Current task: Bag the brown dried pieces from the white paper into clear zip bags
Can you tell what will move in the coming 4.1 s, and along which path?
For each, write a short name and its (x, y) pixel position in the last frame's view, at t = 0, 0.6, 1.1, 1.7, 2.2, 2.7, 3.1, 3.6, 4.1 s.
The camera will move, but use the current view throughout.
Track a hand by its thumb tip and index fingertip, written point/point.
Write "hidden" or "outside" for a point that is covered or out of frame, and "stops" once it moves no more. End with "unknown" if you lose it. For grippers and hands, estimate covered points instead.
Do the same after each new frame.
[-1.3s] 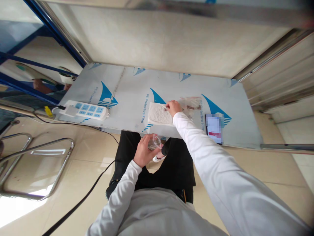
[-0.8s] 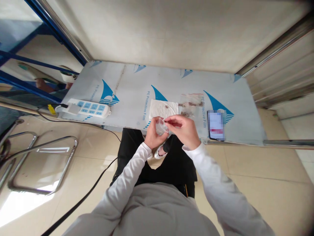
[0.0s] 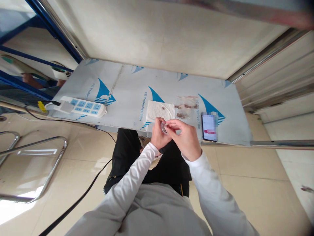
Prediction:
clear zip bag: (164, 128) (164, 130) (163, 127) (156, 128) (161, 130) (164, 133) stops
left hand: (173, 130)/(165, 125) (172, 133)/(165, 125) (168, 129)/(164, 126) (163, 129)/(158, 125) (167, 131)/(163, 126) (159, 124)/(158, 124) (160, 125)/(159, 126) (161, 125)/(161, 127) (163, 126)/(162, 127)
right hand: (167, 128)/(165, 125) (168, 134)/(167, 135) (168, 121)/(166, 121) (161, 108)/(161, 108) (161, 133)/(160, 132) (170, 127)/(168, 122) (164, 128)/(164, 129) (164, 126)/(164, 127) (166, 127)/(168, 129)

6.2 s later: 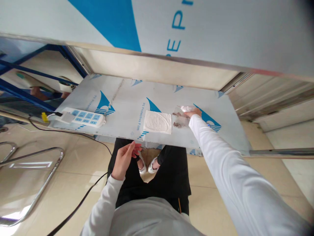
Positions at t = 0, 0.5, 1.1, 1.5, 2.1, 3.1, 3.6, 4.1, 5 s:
clear zip bag: (184, 113) (163, 118) (126, 128) (118, 117) (118, 119) hidden hidden hidden hidden
bunch of filled zip bags: (182, 115) (157, 121) (126, 129) (119, 118) (123, 118) stops
bunch of filled zip bags: (180, 122) (180, 122) (180, 122) (180, 117) (185, 117) (122, 123) (122, 118) (124, 117) (124, 117)
left hand: (137, 142)/(141, 146) (141, 143)/(142, 143) (126, 127)/(128, 129) (124, 120)/(112, 116) (128, 133)/(121, 126) (115, 120)/(113, 120) (112, 145)/(111, 142) (115, 148)/(113, 144) (150, 153)/(150, 151)

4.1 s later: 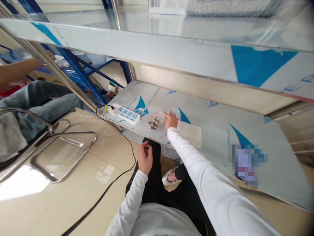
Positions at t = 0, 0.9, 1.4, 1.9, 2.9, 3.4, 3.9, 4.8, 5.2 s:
clear zip bag: hidden (210, 172) (211, 173) (204, 175) (209, 166) (208, 153) (203, 135) (200, 133) (220, 146)
left hand: (150, 146)/(148, 143) (191, 161)/(187, 159) (195, 168)/(190, 170) (191, 165)/(186, 168) (191, 164)/(190, 170) (196, 168)/(191, 139) (189, 134)/(192, 129) (196, 130)/(195, 125) (204, 149)/(206, 137)
right hand: (166, 116)/(164, 113) (189, 168)/(187, 157) (192, 173)/(185, 172) (192, 168)/(186, 167) (196, 165)/(190, 161) (194, 155)/(196, 148) (211, 150)/(208, 147) (211, 182)/(206, 177) (211, 148)/(209, 145)

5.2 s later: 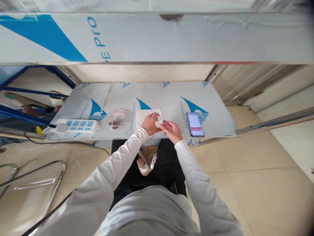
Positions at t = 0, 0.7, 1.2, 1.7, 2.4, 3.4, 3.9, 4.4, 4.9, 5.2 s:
clear zip bag: (159, 122) (179, 113) (174, 115) stops
clear zip bag: hidden hidden hidden (111, 124) (129, 146) (135, 150) (139, 146) (147, 131) (149, 117) (150, 115)
left hand: (161, 128)/(160, 117) (118, 123)/(111, 121) (116, 124)/(112, 122) (119, 125)/(117, 124) (136, 140)/(138, 141) (143, 152)/(142, 157) (143, 152)/(142, 156) (156, 137)/(151, 121) (147, 116)/(149, 113) (152, 114)/(152, 114)
right hand: (161, 125)/(163, 123) (176, 115)/(180, 114) (166, 128)/(167, 124) (152, 134)/(154, 127) (140, 146)/(135, 139) (148, 145)/(146, 146) (151, 145)/(148, 146) (154, 130)/(147, 128) (165, 136)/(163, 128) (169, 151)/(165, 144)

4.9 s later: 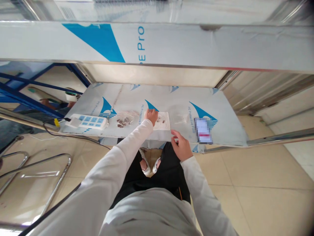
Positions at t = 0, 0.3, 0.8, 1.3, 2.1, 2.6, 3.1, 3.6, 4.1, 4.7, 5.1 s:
clear zip bag: (158, 118) (158, 116) (158, 116) (160, 125) (187, 120) (184, 118) stops
clear zip bag: hidden hidden hidden hidden (123, 122) (136, 129) (145, 144) (150, 154) (153, 149) (159, 132) (162, 122)
left hand: (155, 117)/(157, 115) (160, 116)/(160, 116) (159, 116)/(160, 114) (162, 131)/(160, 115) (125, 124)/(122, 120) (138, 135)/(134, 128) (150, 143)/(150, 144) (153, 149)/(152, 152) (154, 151)/(154, 156) (163, 137)/(161, 122) (159, 127)/(160, 118)
right hand: (173, 138)/(171, 131) (176, 154)/(172, 147) (173, 159)/(170, 153) (165, 122)/(165, 122) (183, 122)/(186, 117) (145, 128)/(144, 127) (151, 151)/(149, 145) (155, 148)/(152, 153) (159, 148)/(154, 148) (164, 133)/(159, 130) (169, 130)/(167, 126)

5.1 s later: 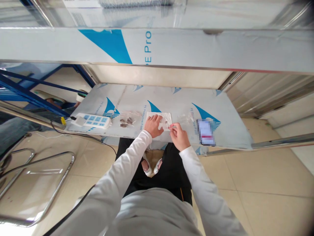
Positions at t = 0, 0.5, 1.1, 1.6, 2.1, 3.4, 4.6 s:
clear zip bag: (164, 123) (162, 117) (161, 117) (163, 125) (194, 117) (187, 122) (187, 122)
clear zip bag: hidden hidden hidden hidden (128, 122) (153, 141) (158, 149)
left hand: (161, 127)/(162, 119) (160, 117)/(161, 117) (160, 115)/(161, 115) (166, 131)/(163, 117) (131, 122)/(126, 119) (150, 144)/(149, 139) unknown
right hand: (171, 130)/(169, 126) (173, 152)/(170, 147) (168, 156)/(165, 152) (166, 126)/(166, 125) (191, 117)/(196, 116) (159, 138)/(157, 139) (164, 146)/(160, 145)

